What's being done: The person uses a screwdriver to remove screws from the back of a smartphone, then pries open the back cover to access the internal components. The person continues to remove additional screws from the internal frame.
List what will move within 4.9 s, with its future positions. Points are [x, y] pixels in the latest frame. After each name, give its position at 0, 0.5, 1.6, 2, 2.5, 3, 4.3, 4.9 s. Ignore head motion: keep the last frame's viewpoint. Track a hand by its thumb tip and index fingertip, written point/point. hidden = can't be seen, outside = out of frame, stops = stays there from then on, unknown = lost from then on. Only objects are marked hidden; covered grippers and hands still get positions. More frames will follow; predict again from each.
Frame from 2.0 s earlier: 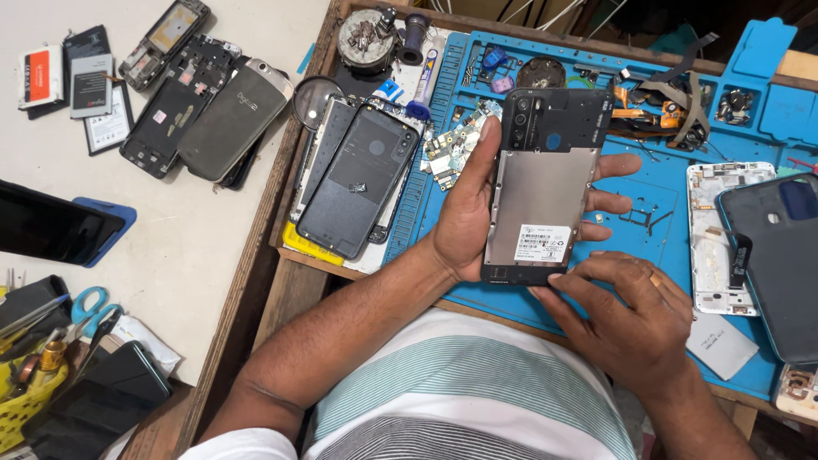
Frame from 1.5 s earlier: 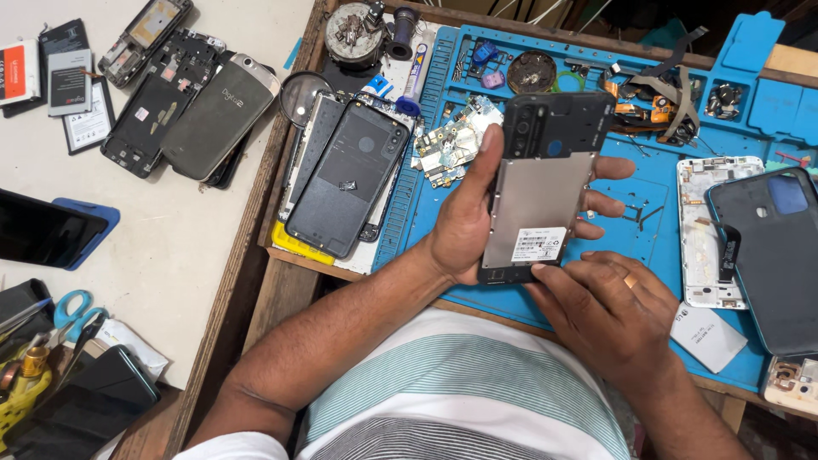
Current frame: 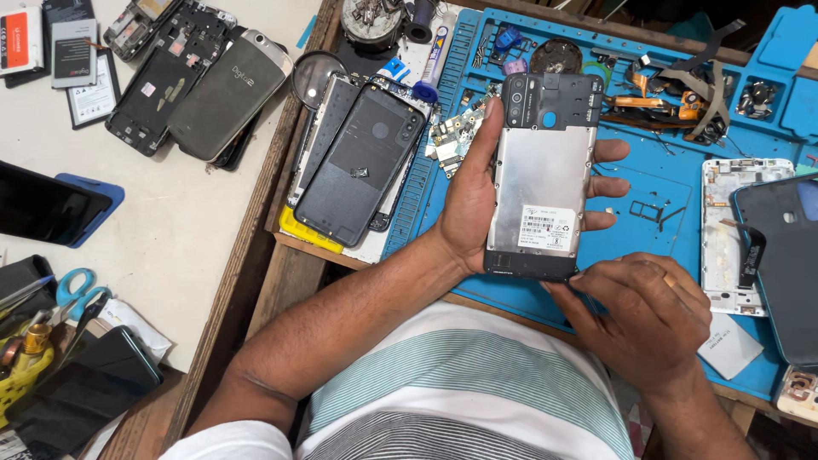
black smartphone with exposed silver battery bay: [543, 178] [542, 181] [583, 198] [580, 222] [588, 228] [587, 221] stops
green and black screwdriver: hidden hidden [682, 232] [673, 230] [636, 251] [623, 253] [595, 286] [596, 277]
left hand: [485, 104]/[594, 123] [484, 104]/[588, 125] [585, 166]/[582, 97] [590, 197]/[599, 130] [543, 291]/[567, 248] [537, 300]/[543, 255] [564, 315]/[582, 274] [592, 307]/[585, 276]
right hand: [551, 286]/[583, 286] [550, 286]/[582, 286] [672, 252]/[733, 205] [658, 245]/[751, 186] [621, 266]/[701, 216] [604, 271]/[677, 229] [601, 316]/[633, 269] [634, 292]/[635, 260]

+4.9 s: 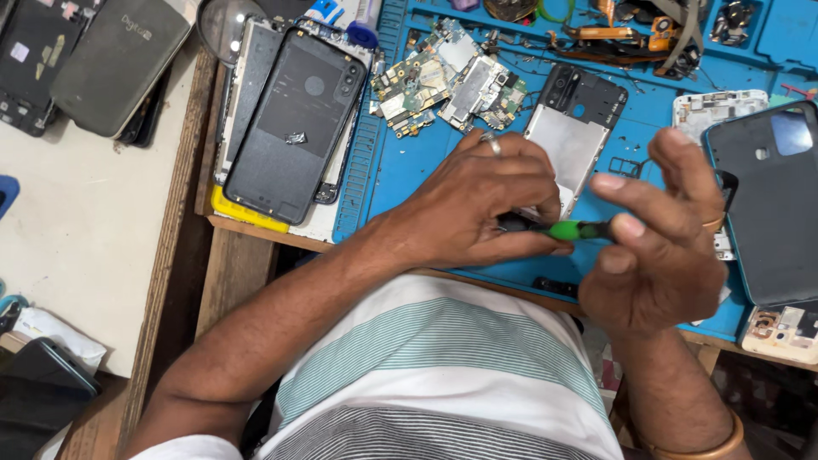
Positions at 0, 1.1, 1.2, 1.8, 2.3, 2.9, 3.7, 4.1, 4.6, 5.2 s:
black smartphone with exposed silver battery bay: [560, 153] [562, 160] [565, 156] [564, 154] [570, 154] [574, 163] [558, 164] stops
green and black screwdriver: [566, 230] [557, 231] [560, 231] [563, 229] [570, 224] [558, 222] [581, 229] [564, 232] [577, 212] [572, 205]
small narrow black circuit strip: [560, 287] [560, 287] [560, 287] [560, 287] [560, 287] [560, 287] [560, 287] [560, 287] [560, 287] [565, 323]
left hand: [560, 260]/[554, 225] [547, 263]/[534, 238] [552, 265]/[534, 234] [549, 264]/[555, 238] [557, 259]/[546, 229] [540, 254]/[543, 224] [476, 236]/[478, 203] [476, 237]/[478, 202] [478, 244]/[483, 213] [534, 343]/[520, 301]
right hand: [609, 255]/[613, 214] [596, 267]/[594, 215] [596, 264]/[599, 213] [620, 270]/[606, 213] [630, 258]/[625, 202] [558, 232]/[607, 197] [545, 238]/[646, 218] [533, 248]/[620, 206] [537, 233]/[638, 183] [541, 234]/[634, 164]

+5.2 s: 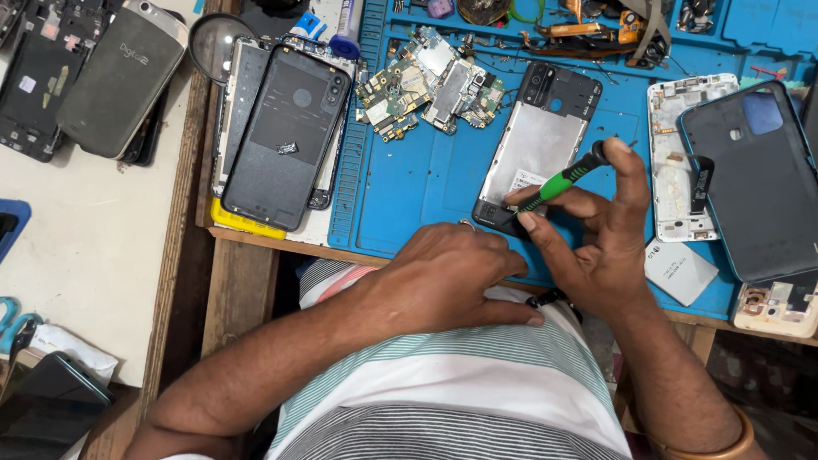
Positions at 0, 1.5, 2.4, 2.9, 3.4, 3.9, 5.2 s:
green and black screwdriver: [555, 188] [555, 192] [548, 222] [607, 170] [649, 156] [629, 148] [777, 143]
small narrow black circuit strip: [548, 299] [401, 166] stops
left hand: [528, 325]/[513, 287] [450, 223]/[439, 187] [482, 237]/[488, 203] [481, 233]/[484, 201] [485, 243]/[490, 208] [525, 240]/[520, 214] [555, 206]/[611, 59]
right hand: [529, 219]/[608, 142] [519, 217]/[609, 157] [516, 232]/[587, 203] [571, 204]/[669, 131] [601, 182]/[741, 112] [590, 180]/[699, 106] [720, 157]/outside

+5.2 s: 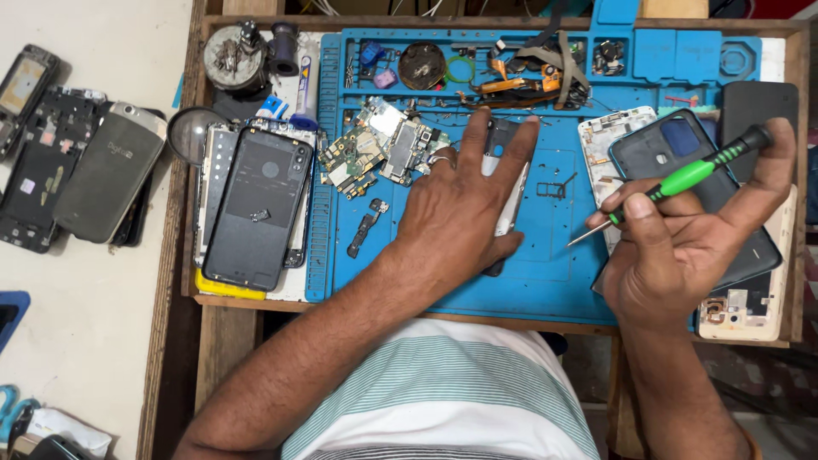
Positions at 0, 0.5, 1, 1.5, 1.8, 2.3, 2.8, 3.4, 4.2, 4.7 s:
black smartphone with exposed silver battery bay: [498, 192] [495, 220] [479, 233] [481, 234] [480, 231] [475, 238] [472, 240] [476, 238] stops
green and black screwdriver: [681, 180] [671, 180] [595, 196] [591, 172] [585, 185] [562, 206] [550, 189] [528, 190] [542, 182] [657, 171]
left hand: [511, 247]/[531, 124] [476, 272]/[521, 161] [483, 281]/[483, 190] [491, 280]/[480, 192] [496, 279]/[477, 189] [489, 280]/[477, 194] [486, 281]/[477, 197] [486, 281]/[477, 196] [485, 281]/[477, 195] [480, 286]/[484, 202]
right hand: [637, 195]/[771, 145] [621, 187]/[771, 149] [556, 208]/[649, 156] [557, 187]/[636, 126] [554, 204]/[640, 138] [533, 216]/[602, 177] [528, 204]/[593, 166] [514, 206]/[557, 159] [518, 200]/[577, 149] [608, 180]/[620, 170]

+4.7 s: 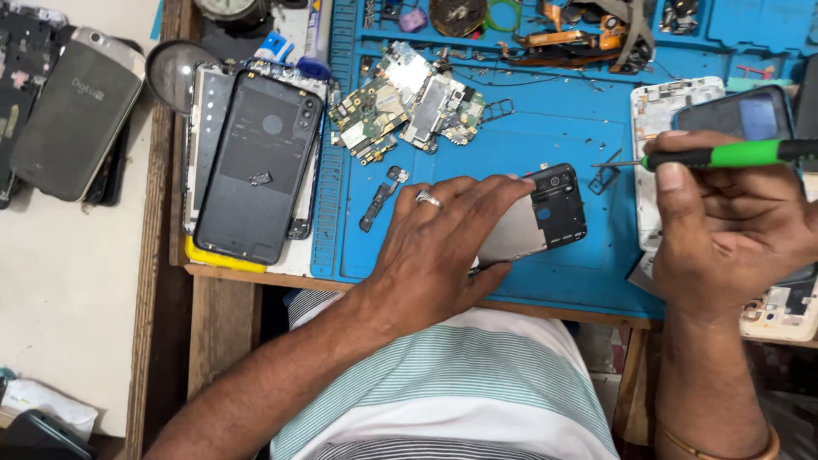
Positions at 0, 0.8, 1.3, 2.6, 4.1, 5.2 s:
black smartphone with exposed silver battery bay: [505, 222] [501, 223] [500, 222] [497, 220] [490, 212] [490, 212]
green and black screwdriver: [734, 155] [646, 177] [610, 182] [599, 172] [563, 186] [574, 174]
left hand: [503, 276]/[521, 184] [502, 270]/[509, 173] [500, 272]/[506, 172] [498, 266]/[507, 168] [562, 208]/[552, 182] [568, 205]/[550, 164]
right hand: [668, 162]/[684, 150] [612, 192]/[735, 143] [575, 198]/[674, 145] [575, 181]/[653, 135] [579, 227]/[574, 169] [578, 222]/[605, 141]

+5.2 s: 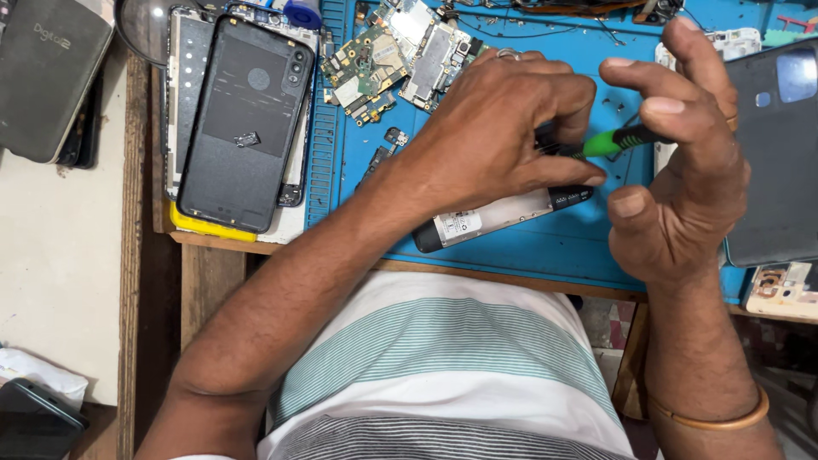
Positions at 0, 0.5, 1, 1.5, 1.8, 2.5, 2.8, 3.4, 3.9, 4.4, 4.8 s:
black smartphone with exposed silver battery bay: [498, 189] [498, 189] [498, 189] [498, 189] [500, 181] [506, 177] [501, 185] [506, 182] [532, 147] [504, 119] [490, 195]
green and black screwdriver: [601, 144] [606, 139] [598, 141] [600, 137] [626, 122] [648, 111] [600, 152] [643, 129] [787, 118] outside [769, 139]
left hand: [589, 181]/[571, 135] [588, 171]/[597, 129] [590, 175]/[568, 145] [605, 174]/[560, 140] [523, 183]/[504, 136] [514, 247]/[498, 135] [513, 246]/[494, 145] [516, 243]/[493, 142] [491, 196]/[513, 149] [470, 169]/[503, 118] [482, 208]/[497, 165]
right hand: [606, 198]/[643, 105] [617, 204]/[660, 102] [604, 205]/[638, 108] [599, 184]/[660, 97] [595, 141]/[703, 89] [595, 144]/[737, 61] [574, 165]/[671, 104] [599, 155]/[657, 115] [690, 136]/[701, 121] [736, 135]/[737, 126] [666, 152]/[684, 143]

